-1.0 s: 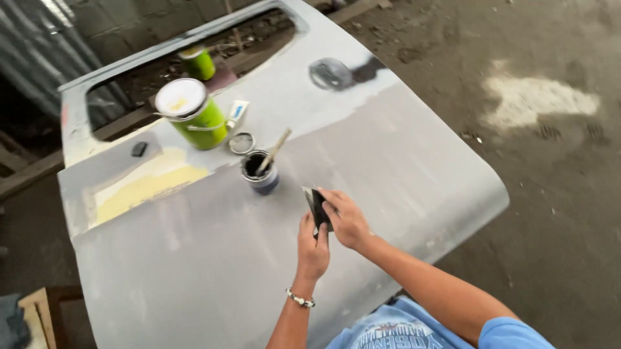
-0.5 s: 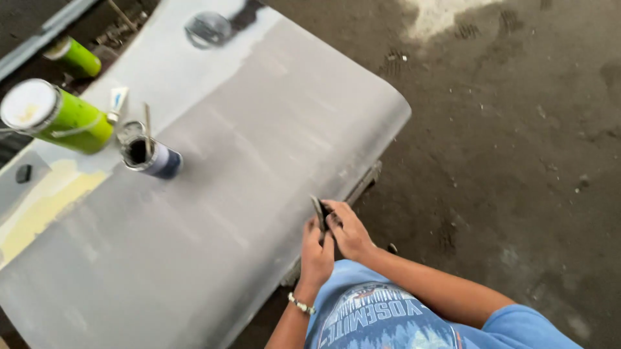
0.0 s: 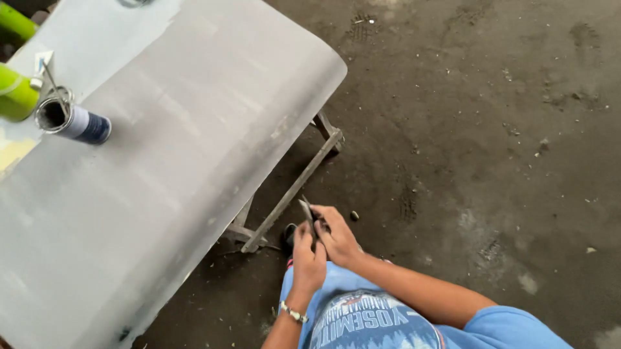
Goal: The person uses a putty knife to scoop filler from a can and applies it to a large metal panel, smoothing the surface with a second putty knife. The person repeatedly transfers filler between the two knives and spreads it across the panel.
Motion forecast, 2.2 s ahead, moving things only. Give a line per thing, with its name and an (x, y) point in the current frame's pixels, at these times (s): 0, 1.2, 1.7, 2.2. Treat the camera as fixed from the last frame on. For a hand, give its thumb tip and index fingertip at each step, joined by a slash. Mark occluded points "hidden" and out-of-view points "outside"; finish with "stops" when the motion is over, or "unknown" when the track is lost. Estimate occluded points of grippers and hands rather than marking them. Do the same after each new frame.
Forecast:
metal putty knife: (308, 217) (269, 283) outside outside
dark putty knife: (315, 216) (275, 265) (215, 336) outside
left hand: (317, 235)/(313, 219) (283, 303)/(269, 284) outside outside
right hand: (319, 226)/(313, 212) (285, 280)/(272, 264) (228, 345)/(207, 338) outside

